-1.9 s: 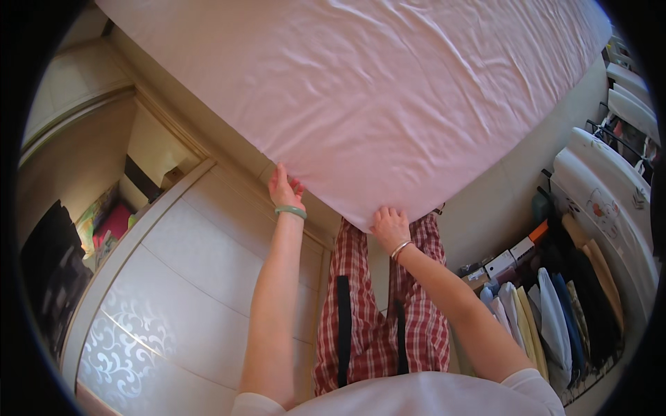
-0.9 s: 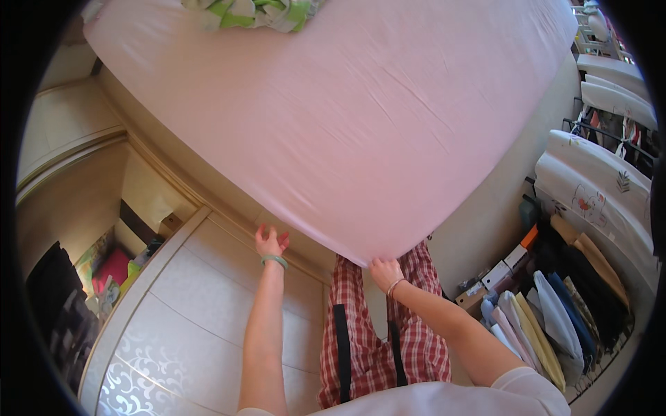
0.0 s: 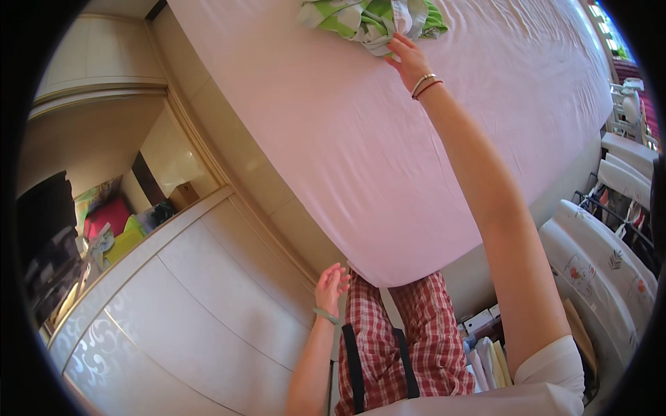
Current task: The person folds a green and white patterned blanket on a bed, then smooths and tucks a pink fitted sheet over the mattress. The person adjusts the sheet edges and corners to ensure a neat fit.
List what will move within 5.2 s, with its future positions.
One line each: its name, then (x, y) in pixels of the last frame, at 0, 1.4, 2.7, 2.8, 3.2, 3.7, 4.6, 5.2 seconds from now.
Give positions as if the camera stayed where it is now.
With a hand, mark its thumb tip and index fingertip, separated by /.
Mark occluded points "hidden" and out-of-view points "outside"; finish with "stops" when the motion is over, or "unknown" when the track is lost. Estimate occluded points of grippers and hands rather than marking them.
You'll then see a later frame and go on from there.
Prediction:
green and white patterned blanket: (373, 19) (401, 78) (380, 102) (368, 118) (403, 131) (400, 138) (409, 188) (384, 147)
left hand: (336, 271)/(338, 264) (344, 217)/(342, 214) (141, 269)/(148, 252) (212, 374)/(217, 363) (279, 407)/(295, 392) (254, 394)/(281, 385) (176, 252)/(174, 225) (143, 163)/(151, 147)
right hand: (390, 36)/(390, 31) (421, 273)/(426, 265) (451, 243)/(481, 217) (423, 229)/(467, 205) (376, 207)/(366, 208) (352, 202)/(349, 202) (400, 343)/(405, 326) (394, 286)/(391, 269)

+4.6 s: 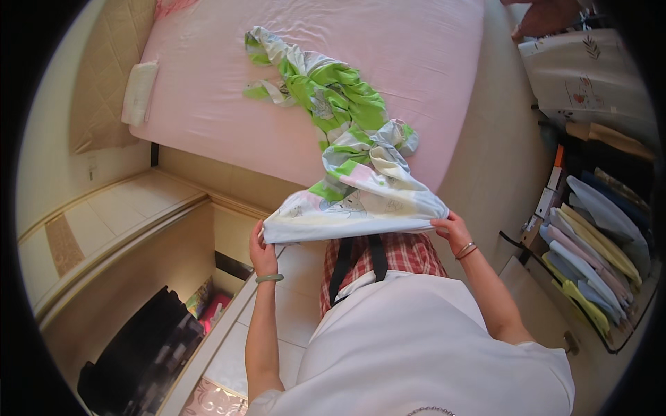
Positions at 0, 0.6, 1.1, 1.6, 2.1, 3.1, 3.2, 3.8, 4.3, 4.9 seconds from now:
green and white patterned blanket: (349, 130) (336, 125) (176, 70) (308, 135) (310, 112) (320, 110) (321, 111) (319, 111) (320, 114) (324, 125)
left hand: (272, 235)/(265, 222) (232, 214)/(232, 206) (70, 175)/(67, 170) (203, 188)/(210, 180) (222, 170)/(233, 161) (296, 198)/(310, 186) (296, 197)/(311, 184) (300, 185)/(302, 183) (296, 194)/(302, 187) (286, 132)/(291, 132)
right hand: (433, 220)/(434, 210) (396, 184)/(393, 178) (203, 55)/(206, 45) (385, 253)/(392, 249) (340, 176)/(346, 168) (318, 175)/(318, 171) (317, 176)/(317, 172) (309, 180)/(313, 176) (322, 202)/(321, 194) (375, 302)/(375, 297)

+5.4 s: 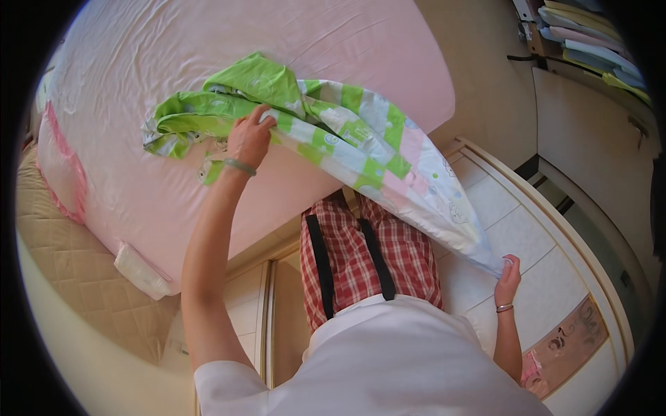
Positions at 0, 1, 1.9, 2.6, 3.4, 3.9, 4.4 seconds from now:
green and white patterned blanket: (333, 135) (330, 145) (328, 145) (292, 166) (268, 148) (275, 154) (275, 148)
left hand: (265, 131)/(275, 121) (293, 160)/(301, 153) (177, 139)/(182, 127) (261, 268)/(259, 264) (279, 248)/(273, 251) (291, 249)/(288, 241) (256, 265)/(266, 249)
right hand: (510, 262)/(507, 257) (528, 262)/(526, 256) (538, 239)/(536, 232) (519, 181)/(517, 177) (345, 97)/(347, 91) (268, 121)/(282, 106) (409, 26)/(406, 18)

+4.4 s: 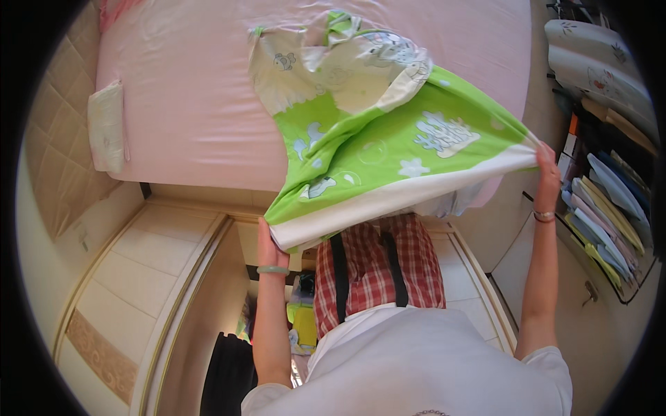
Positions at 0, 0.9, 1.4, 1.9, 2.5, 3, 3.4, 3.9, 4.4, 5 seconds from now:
green and white patterned blanket: (375, 135) (375, 21) (362, 121) (369, 110) (380, 121) (391, 160) (388, 158) (396, 154) (392, 159) (387, 163)
right hand: (538, 152)/(533, 143) (654, 174)/(650, 149) (464, 242)/(462, 245) (466, 177)/(465, 179) (457, 178)/(456, 178) (458, 212)/(461, 206) (441, 142)/(445, 131) (476, 155)/(476, 151) (473, 152)/(474, 143) (373, 132)/(374, 124)

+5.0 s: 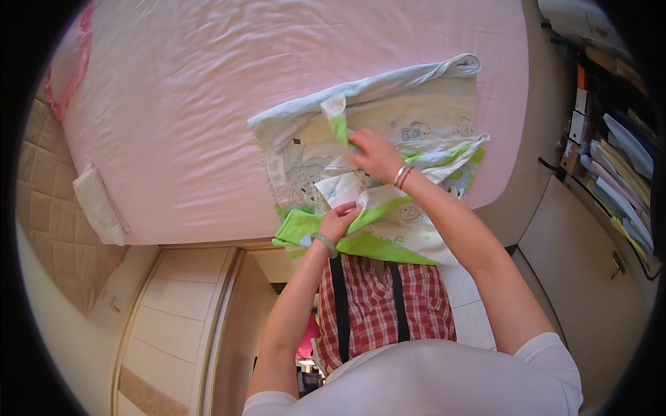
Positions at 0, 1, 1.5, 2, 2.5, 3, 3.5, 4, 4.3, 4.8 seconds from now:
green and white patterned blanket: (380, 177) (379, 167) (374, 169) (369, 167) (378, 170) (379, 167) (383, 175) (368, 192) (373, 193) (375, 180)
left hand: (358, 207)/(357, 204) (328, 187)/(325, 183) (319, 181)/(316, 180) (283, 178)/(274, 167) (314, 197)/(303, 178) (305, 206)/(305, 199) (297, 210)/(293, 202) (270, 239)/(268, 234) (262, 239)/(261, 234) (277, 230)/(273, 227)
right hand: (352, 155)/(352, 144) (357, 181)/(350, 171) (360, 165)/(356, 159) (418, 140)/(416, 132) (306, 140)/(293, 136) (302, 163)/(302, 156) (313, 206)/(305, 196) (382, 190)/(380, 183) (435, 163)/(435, 149) (441, 150)/(443, 136)

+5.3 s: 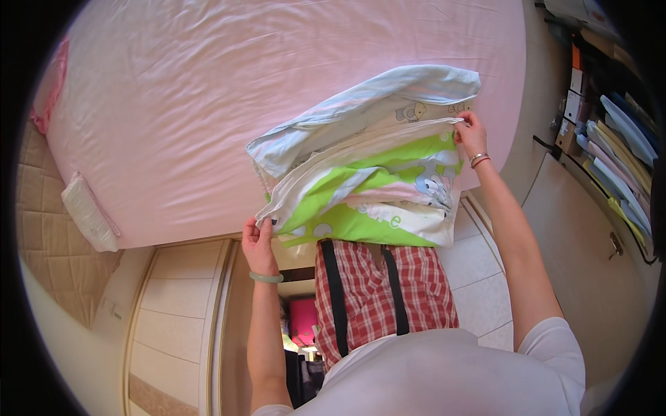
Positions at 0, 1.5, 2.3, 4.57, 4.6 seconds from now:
green and white patterned blanket: (366, 161) (378, 159) (365, 153) (357, 131) (357, 131)
left hand: (266, 219)/(261, 215) (293, 170)/(288, 167) (228, 167)/(222, 164) (251, 128)/(252, 120) (251, 132)/(253, 125)
right hand: (456, 122)/(458, 116) (495, 98)/(489, 103) (495, 81)/(487, 89) (473, 69)/(473, 65) (476, 66)/(476, 62)

